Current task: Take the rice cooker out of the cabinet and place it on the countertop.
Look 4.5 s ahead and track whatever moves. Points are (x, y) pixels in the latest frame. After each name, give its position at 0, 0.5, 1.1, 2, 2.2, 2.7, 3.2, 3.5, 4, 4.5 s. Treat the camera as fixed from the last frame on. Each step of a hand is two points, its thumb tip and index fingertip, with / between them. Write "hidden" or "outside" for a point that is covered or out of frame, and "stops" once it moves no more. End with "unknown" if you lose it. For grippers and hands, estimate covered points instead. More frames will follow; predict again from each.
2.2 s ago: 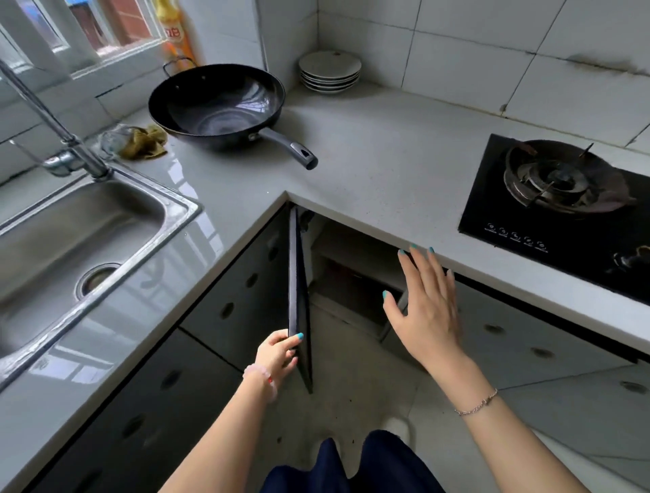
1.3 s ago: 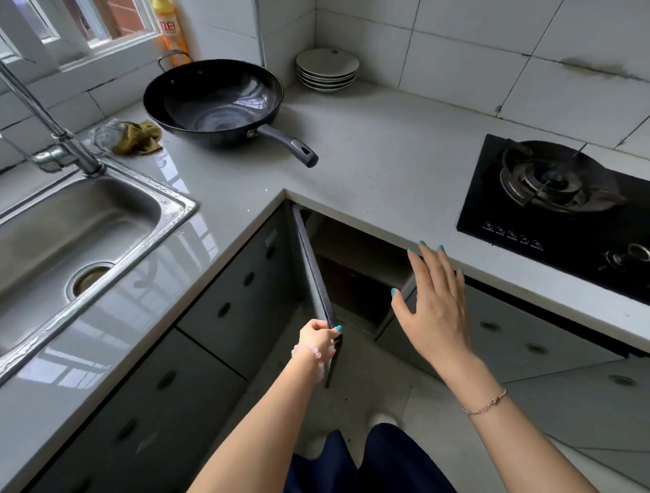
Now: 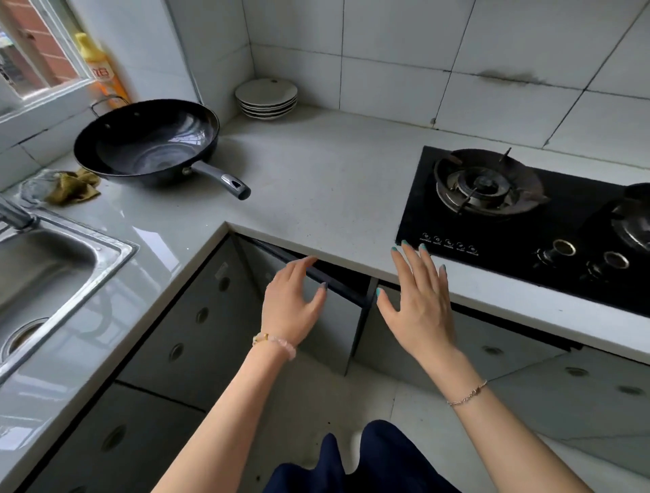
left hand: (323, 282)/(317, 259) (438, 291)/(440, 233) outside unknown
right hand: (382, 288)/(395, 253) (524, 338)/(568, 301) outside unknown

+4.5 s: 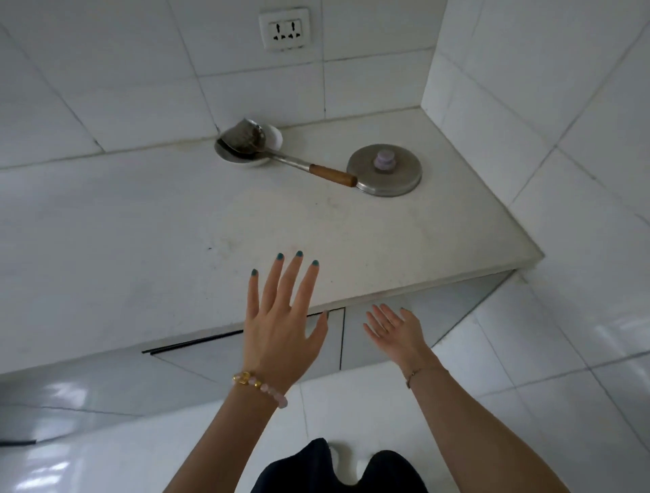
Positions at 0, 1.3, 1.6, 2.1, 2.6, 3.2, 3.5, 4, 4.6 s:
grey cabinet door with black trim: (427, 317) (438, 350) (456, 366) (479, 367) (482, 361) (540, 361) stops
left hand: (321, 309)/(309, 263) (390, 456)/(364, 394) outside/(393, 434) outside outside outside/(434, 434) (431, 436)/(407, 387) (415, 357)/(402, 330) (407, 335)/(389, 315)
right hand: (398, 310)/(375, 308) (463, 408)/(439, 406) (525, 452)/(512, 454) (628, 490)/outside outside (541, 442)/(557, 385) (486, 392)/(499, 352) (433, 330)/(448, 306) (447, 269)/(434, 264)

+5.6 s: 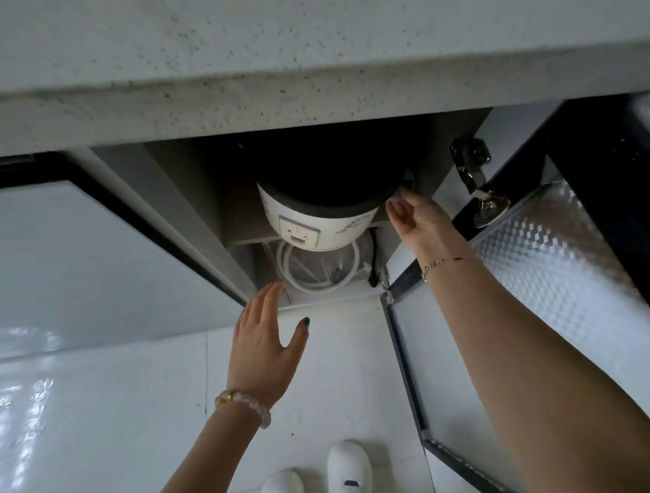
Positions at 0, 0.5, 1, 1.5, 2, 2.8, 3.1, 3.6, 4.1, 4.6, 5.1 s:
white rice cooker: (325, 188) (338, 205) (337, 211) (335, 216) (337, 260) hidden hidden hidden hidden hidden hidden
left hand: (307, 320)/(283, 279) (289, 296)/(272, 266) unknown
right hand: (394, 190)/(400, 185) (404, 226)/(404, 220) (409, 239)/(410, 232) (399, 249)/(408, 245) (422, 274)/(422, 268) (560, 359)/(546, 367) unknown

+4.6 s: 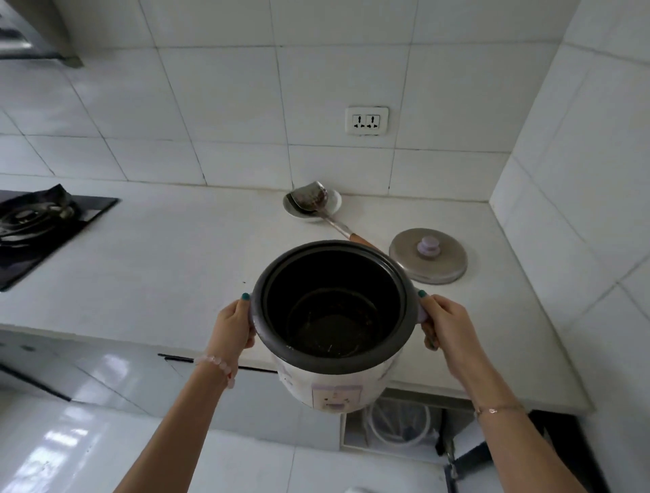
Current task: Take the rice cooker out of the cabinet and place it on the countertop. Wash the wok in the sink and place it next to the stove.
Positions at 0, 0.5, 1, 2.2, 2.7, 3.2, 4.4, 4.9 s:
grey cabinet door with black trim: (493, 468) (493, 468) (493, 468) (493, 468) (493, 468) outside outside hidden
white rice cooker: (334, 320) (329, 281) (336, 262) (332, 270) (332, 270) (332, 270) (332, 270) hidden
left hand: (247, 295)/(247, 317) (257, 266)/(259, 276) (273, 242)/(277, 250) (354, 346)/(352, 293) outside/(472, 463) outside/(432, 472) outside outside
right hand: (420, 295)/(425, 319) (402, 265)/(403, 283) (407, 254)/(404, 263) (519, 438)/(559, 405) outside outside outside/(29, 423) outside

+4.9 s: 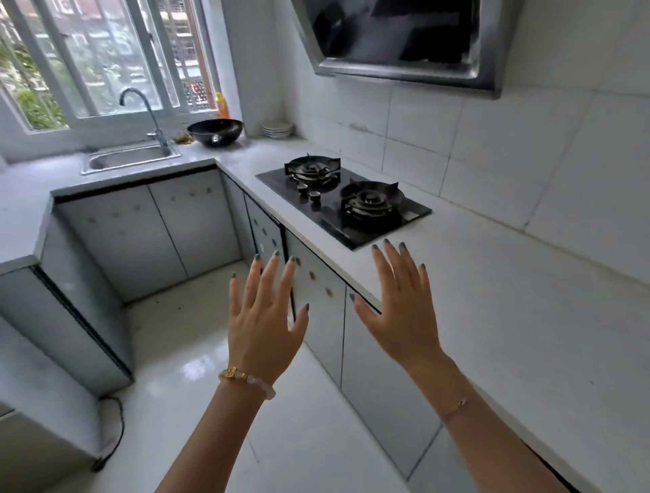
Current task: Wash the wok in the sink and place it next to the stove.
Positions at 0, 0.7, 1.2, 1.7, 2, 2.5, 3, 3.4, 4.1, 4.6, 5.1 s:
black wok: (215, 131) (215, 131) (215, 131) (215, 131) (215, 131) (215, 131) (215, 131) (220, 129) (220, 129) (211, 129) (181, 130)
left hand: (305, 306)/(288, 264) (193, 208)/(177, 182) (159, 166)/(146, 147) (181, 145)/(174, 131) (182, 139)/(175, 128) (179, 137)/(177, 131) (201, 135)/(201, 133) (222, 137)/(224, 146) (219, 138)/(221, 139) (204, 136)/(207, 140) (170, 138)/(173, 142)
right hand: (357, 293)/(375, 252) (229, 194)/(239, 168) (187, 155)/(197, 136) (196, 135)/(203, 121) (198, 131)/(202, 117) (195, 129)/(202, 122) (215, 134)/(220, 127) (221, 138)/(218, 143) (211, 138)/(214, 136) (198, 138)/(199, 137) (165, 140)/(165, 139)

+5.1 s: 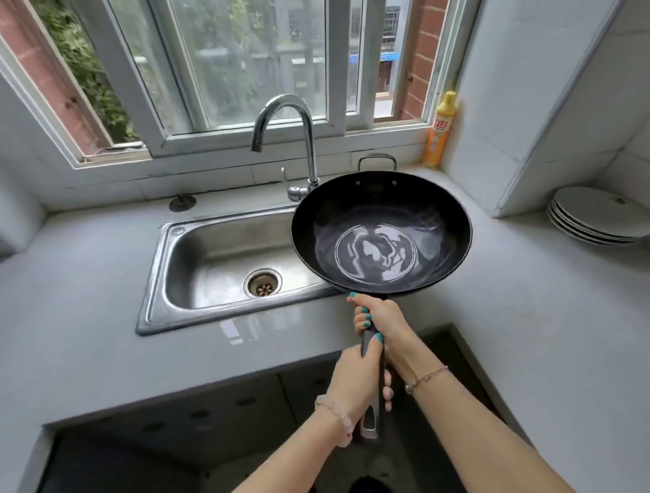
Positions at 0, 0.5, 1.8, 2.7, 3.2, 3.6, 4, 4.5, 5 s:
black wok: (381, 233) (288, 256) (245, 247) (246, 243) (247, 243) (249, 246) (255, 253) stops
left hand: (380, 335)/(389, 359) (281, 374)/(290, 402) (257, 316)/(269, 330) (264, 322)/(274, 334) (264, 324)/(267, 327) (255, 282)/(267, 294) (210, 283)/(200, 304) (198, 288)/(199, 280) (193, 283)/(197, 281)
right hand: (348, 299)/(350, 301) (253, 335)/(256, 339) (231, 304)/(230, 302) (245, 305)/(244, 312) (277, 264)/(274, 267) (282, 213)/(276, 212) (282, 190)/(280, 187) (288, 186)/(286, 169) (285, 193)/(279, 182)

